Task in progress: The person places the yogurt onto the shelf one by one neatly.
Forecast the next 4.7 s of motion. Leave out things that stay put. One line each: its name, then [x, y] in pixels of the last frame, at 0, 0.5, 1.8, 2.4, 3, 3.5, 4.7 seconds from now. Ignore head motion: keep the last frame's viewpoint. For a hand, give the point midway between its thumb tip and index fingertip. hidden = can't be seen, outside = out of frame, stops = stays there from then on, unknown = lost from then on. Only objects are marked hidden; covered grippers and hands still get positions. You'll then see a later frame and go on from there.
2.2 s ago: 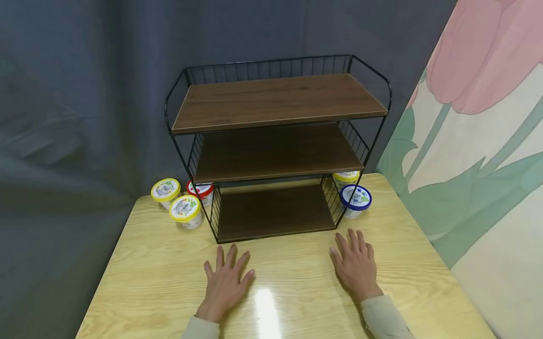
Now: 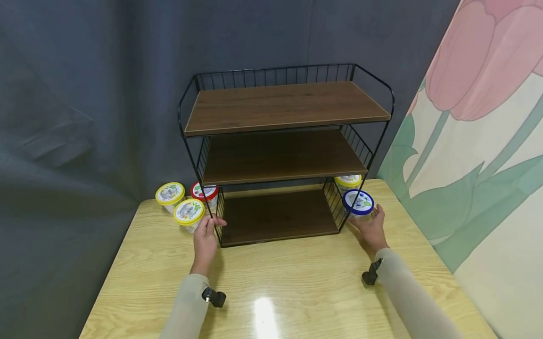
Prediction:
yogurt tub with blue lid: [357, 205] [357, 206] [359, 207] [358, 207] [368, 221] [372, 230] [371, 238]
right hand: [371, 210] [364, 210] [369, 208] [371, 205] [380, 215] [380, 224] [378, 234]

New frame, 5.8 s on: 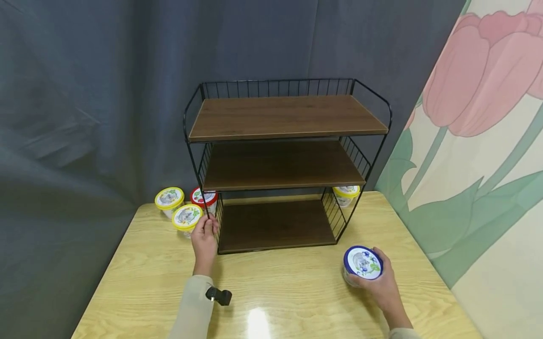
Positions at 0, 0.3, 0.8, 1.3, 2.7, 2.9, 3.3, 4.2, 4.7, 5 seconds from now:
yogurt tub with blue lid: [361, 266] [361, 268] [359, 266] [358, 265] [343, 207] [344, 199] [340, 177] [329, 167] [318, 160] [305, 157]
right hand: [369, 262] [368, 264] [367, 263] [365, 263] [352, 199] [352, 190] [347, 167] [337, 156] [327, 150] [314, 146]

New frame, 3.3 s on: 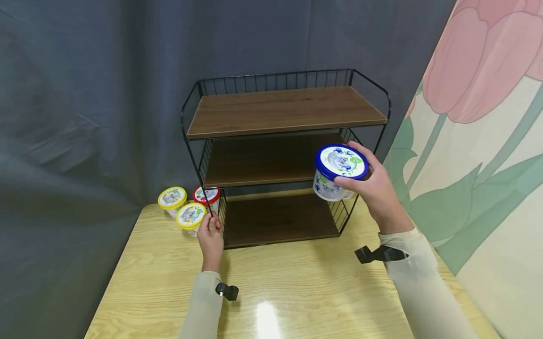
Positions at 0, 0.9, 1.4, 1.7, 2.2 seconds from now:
yogurt tub with blue lid: [340, 170] [329, 160] [318, 154] [305, 151] [280, 150]
right hand: [348, 160] [337, 149] [327, 143] [313, 140] [288, 138]

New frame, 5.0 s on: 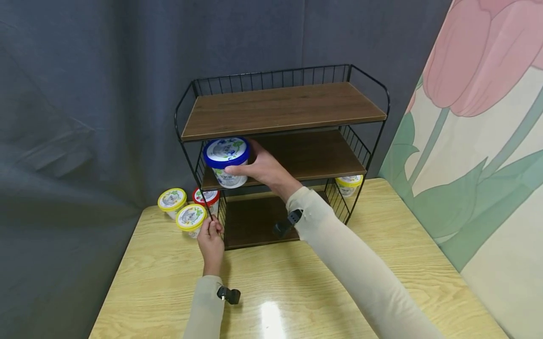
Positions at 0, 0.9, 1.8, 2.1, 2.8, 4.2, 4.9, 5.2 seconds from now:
yogurt tub with yellow lid: [349, 184] [349, 184] [349, 184] [349, 184] [348, 182] [344, 181] [349, 193] [352, 200]
right hand: [242, 152] [310, 243] [365, 210] [361, 204] [356, 191] [349, 185] [360, 198] [362, 205]

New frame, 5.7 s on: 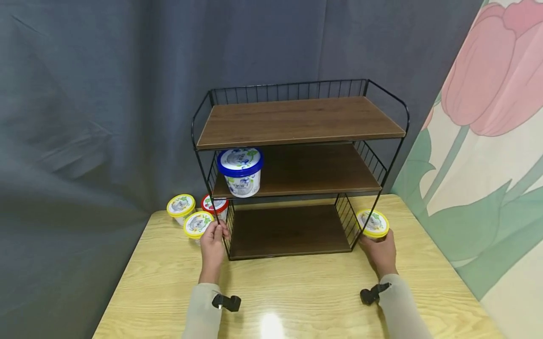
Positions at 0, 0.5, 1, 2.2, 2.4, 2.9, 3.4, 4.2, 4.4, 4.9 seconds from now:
yogurt tub with yellow lid: [372, 227] [374, 234] [375, 237] [376, 248] [377, 248] [383, 247] [389, 236] [392, 218] [392, 211] [376, 191]
right hand: [376, 231] [377, 237] [379, 239] [382, 251] [382, 251] [387, 246] [393, 235] [395, 219] [395, 213] [379, 194]

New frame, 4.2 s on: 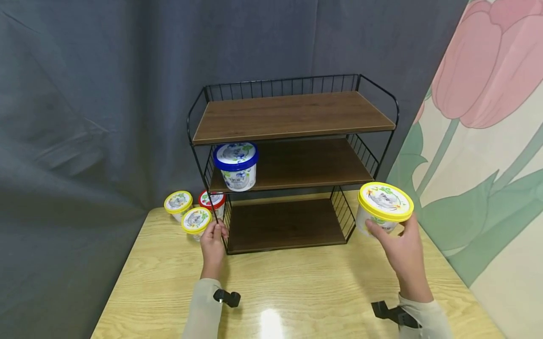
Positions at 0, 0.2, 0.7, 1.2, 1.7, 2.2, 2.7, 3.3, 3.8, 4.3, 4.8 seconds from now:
yogurt tub with yellow lid: [384, 209] [384, 202] [368, 183] [335, 168] [323, 161] [313, 155] stops
right hand: [386, 210] [386, 204] [371, 186] [341, 171] [329, 165] [319, 159] [320, 161] [321, 167] [320, 168] [320, 165] [344, 175]

